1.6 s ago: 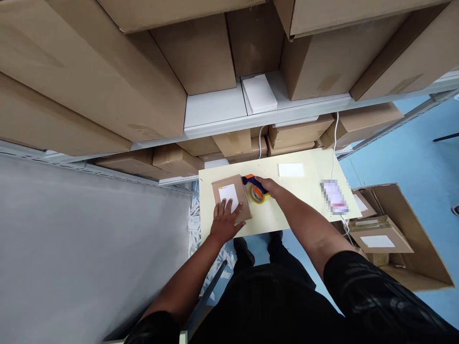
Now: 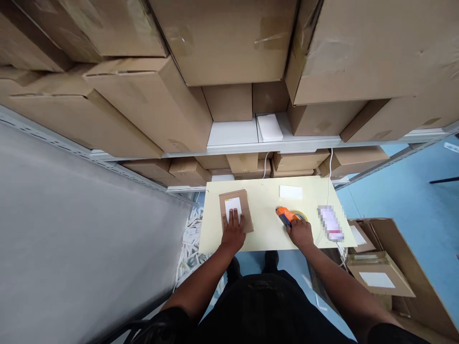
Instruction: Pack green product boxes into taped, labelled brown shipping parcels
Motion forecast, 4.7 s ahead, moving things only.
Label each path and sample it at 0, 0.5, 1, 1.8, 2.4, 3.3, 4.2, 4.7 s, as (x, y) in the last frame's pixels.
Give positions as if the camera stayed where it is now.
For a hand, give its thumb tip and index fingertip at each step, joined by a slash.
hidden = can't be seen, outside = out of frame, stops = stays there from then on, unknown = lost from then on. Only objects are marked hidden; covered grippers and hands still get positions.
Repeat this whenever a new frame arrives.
left hand: (244, 233)/(243, 215) (229, 199)/(225, 192) (221, 227)/(218, 229) unknown
right hand: (288, 226)/(289, 224) (258, 242)/(256, 245) (252, 207)/(254, 214) (259, 213)/(263, 215) (262, 215)/(262, 216) (305, 224)/(302, 229) (312, 219)/(308, 223) (300, 193)/(302, 187)

